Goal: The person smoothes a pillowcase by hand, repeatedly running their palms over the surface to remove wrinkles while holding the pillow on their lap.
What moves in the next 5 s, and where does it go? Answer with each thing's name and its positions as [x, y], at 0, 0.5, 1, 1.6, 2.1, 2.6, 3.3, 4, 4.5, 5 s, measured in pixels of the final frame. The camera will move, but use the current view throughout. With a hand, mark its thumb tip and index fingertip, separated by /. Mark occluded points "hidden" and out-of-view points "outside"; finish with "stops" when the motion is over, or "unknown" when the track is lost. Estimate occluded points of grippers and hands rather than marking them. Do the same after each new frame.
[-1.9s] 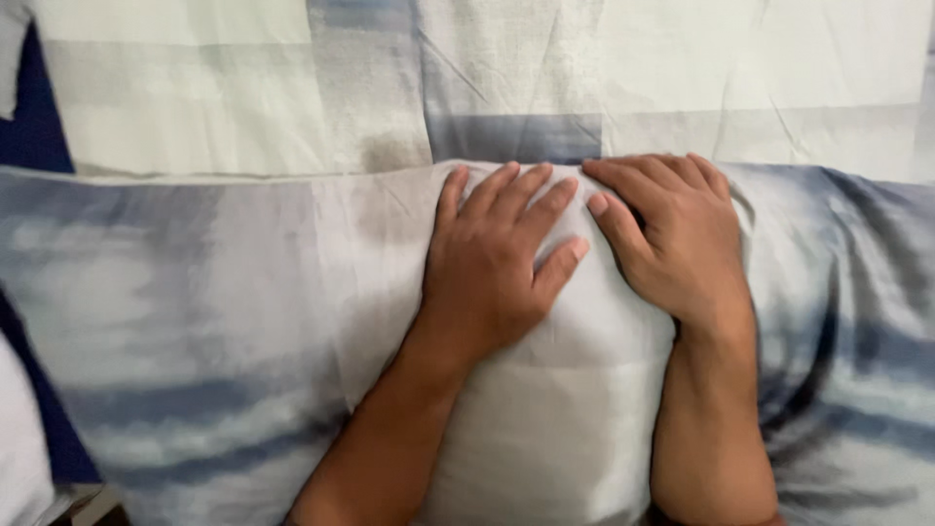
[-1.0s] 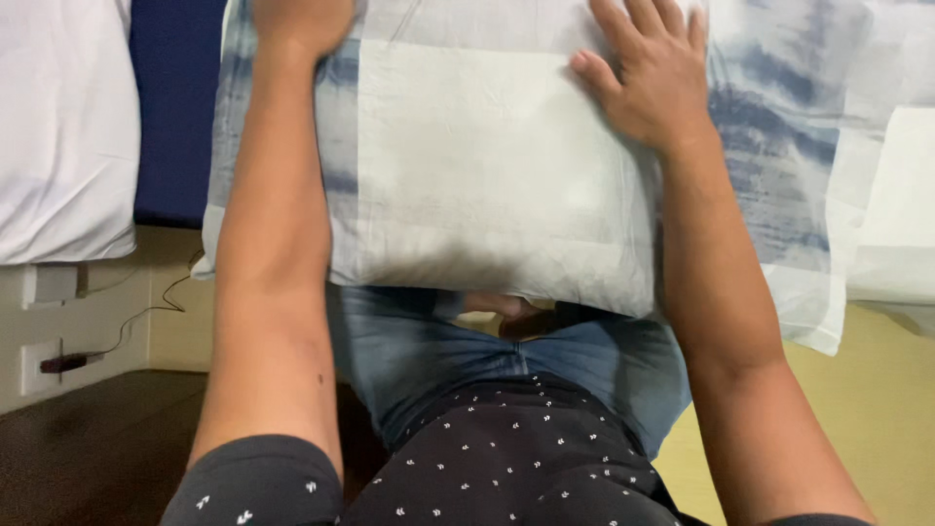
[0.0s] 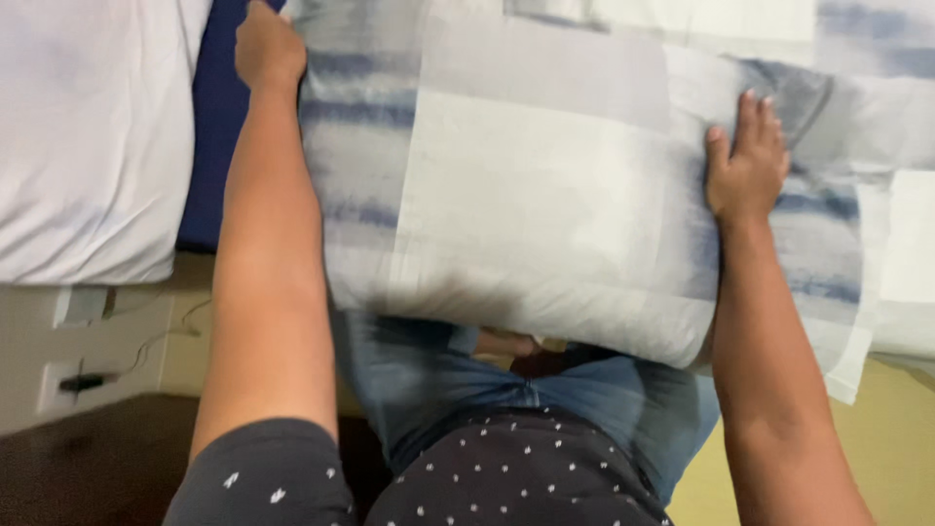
pillow in blue, grey and white checked pillowcase: [555, 175] [536, 188] stops
left hand: [283, 17]/[273, 20] [538, 173]/[519, 102] [377, 170]/[342, 125] [490, 279]/[465, 218] [539, 125]/[547, 67] [539, 59]/[541, 50] [554, 89]/[553, 54] [550, 61]/[553, 33] [400, 72]/[377, 42] [388, 117]/[356, 79]
right hand: [715, 137]/[752, 98] [719, 140]/[758, 102] [650, 220]/[686, 168] [551, 310]/[595, 244] [552, 101]/[576, 41] [545, 36]/[535, 51] [548, 69]/[556, 64] [530, 51]/[551, 12] [752, 128]/[768, 114] [596, 214]/[626, 158]

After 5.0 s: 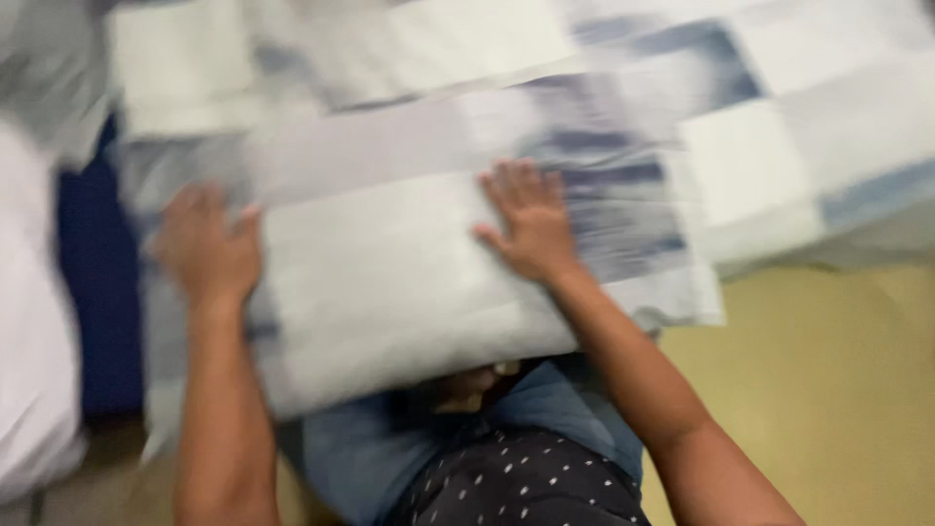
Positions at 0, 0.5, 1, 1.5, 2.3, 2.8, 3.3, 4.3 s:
pillow in blue, grey and white checked pillowcase: [409, 241] [409, 241] [409, 241] [409, 241] [429, 248] [421, 247] [429, 237] [424, 176]
left hand: [257, 213]/[215, 190] [284, 225]/[250, 189] [222, 128]/[206, 122] [267, 275]/[219, 246] [155, 409]/[179, 395] [152, 440]/[166, 412] [169, 445]/[208, 421] outside
right hand: [479, 237]/[485, 183] [497, 225]/[507, 172] [499, 221]/[507, 171] [492, 233]/[504, 178] [657, 304]/[683, 279] [666, 335]/[648, 338] [671, 329]/[643, 331] outside

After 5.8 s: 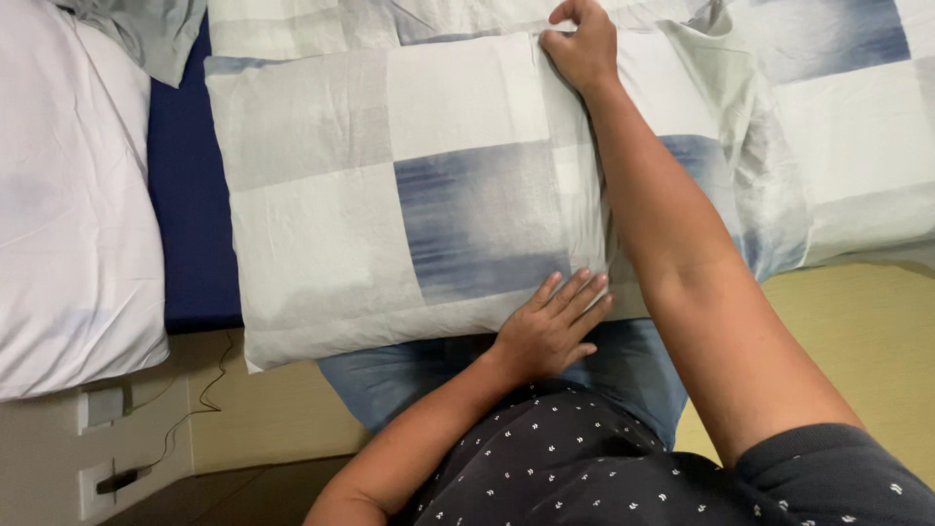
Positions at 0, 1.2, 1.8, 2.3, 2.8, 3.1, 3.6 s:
left hand: [596, 353]/[611, 303] [329, 144]/[294, 112] [537, 312]/[526, 248] [433, 231]/[387, 181] [354, 67]/[332, 66] [567, 107]/[533, 55] [511, 162]/[478, 103]
right hand: [544, 32]/[543, 21] [642, 69]/[654, 51] [588, 272]/[612, 213] [642, 249]/[674, 196] [640, 245]/[670, 196] [643, 245]/[675, 197] [636, 251]/[672, 202]

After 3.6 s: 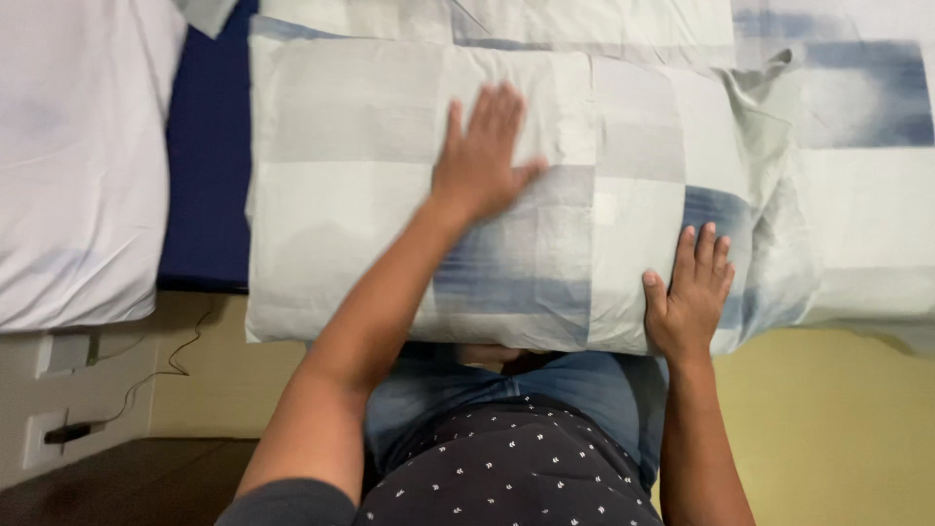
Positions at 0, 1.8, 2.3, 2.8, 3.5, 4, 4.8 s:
pillow in blue, grey and white checked pillowcase: [511, 197] [486, 190] [487, 181] [513, 208] [494, 182] stops
right hand: [648, 281]/[690, 238] [731, 344]/[702, 335] [771, 293]/[750, 274] outside [555, 199]/[561, 151] [659, 168]/[683, 127] [738, 81]/[746, 65]

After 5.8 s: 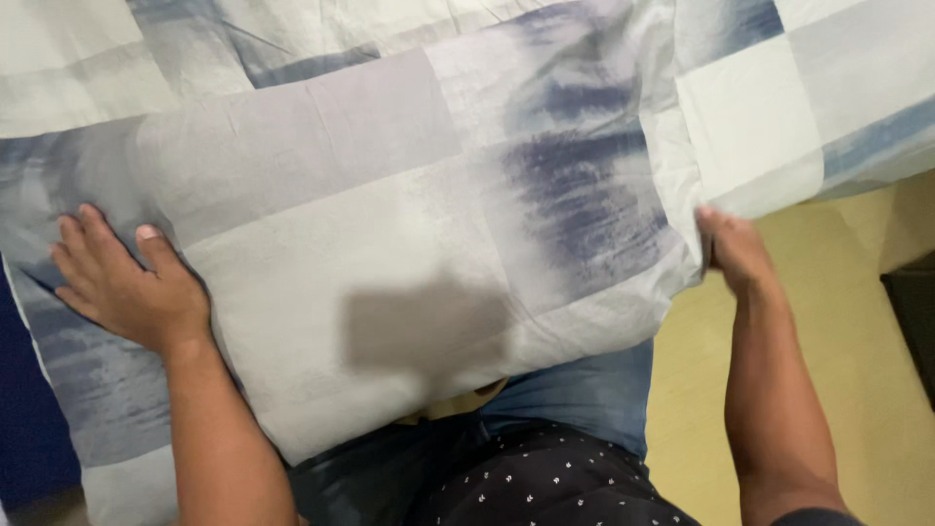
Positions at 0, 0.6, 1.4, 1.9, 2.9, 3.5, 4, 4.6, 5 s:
left hand: [145, 235]/[86, 220] [140, 240]/[80, 223] [139, 240]/[70, 225] [185, 214]/[124, 170] [330, 88]/[328, 75] [339, 102]/[332, 86] [344, 104]/[334, 85] [343, 97]/[343, 91] [355, 81]/[354, 62]
right hand: [702, 215]/[690, 228] [729, 252]/[736, 289] [429, 164]/[431, 95] [440, 161]/[445, 99] [329, 67]/[344, 89] [324, 75]/[326, 77] [324, 76]/[326, 77] [325, 71]/[331, 37] [389, 140]/[390, 97]

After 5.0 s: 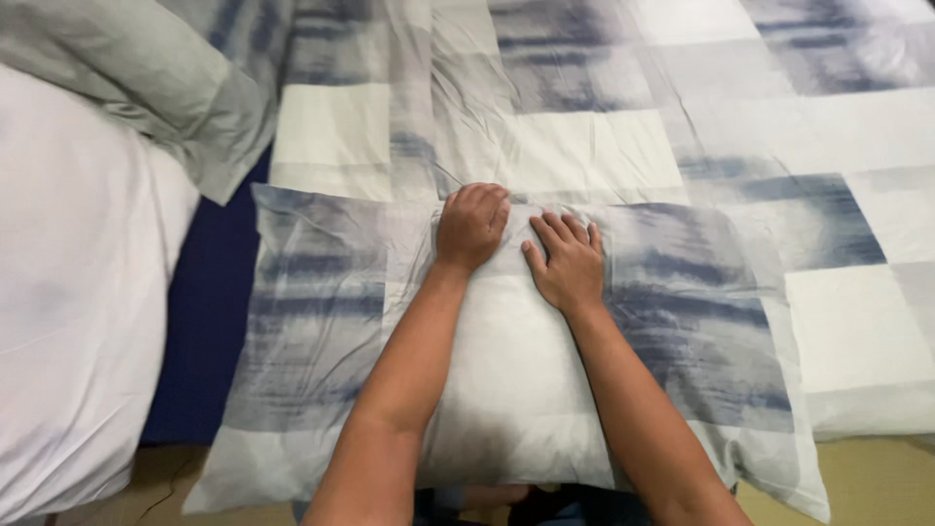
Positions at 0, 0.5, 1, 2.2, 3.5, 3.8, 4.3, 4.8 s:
pillow in blue, grey and white checked pillowcase: [511, 336] [511, 336] [511, 336] [511, 336] [511, 336] [511, 336] [485, 335] [461, 328]
left hand: [514, 206]/[516, 195] [398, 245]/[369, 224] [393, 245]/[366, 226] [393, 247]/[363, 226] [245, 319]/[248, 340] [228, 378]/[236, 386] [213, 422]/[223, 425] [215, 471]/[215, 492]

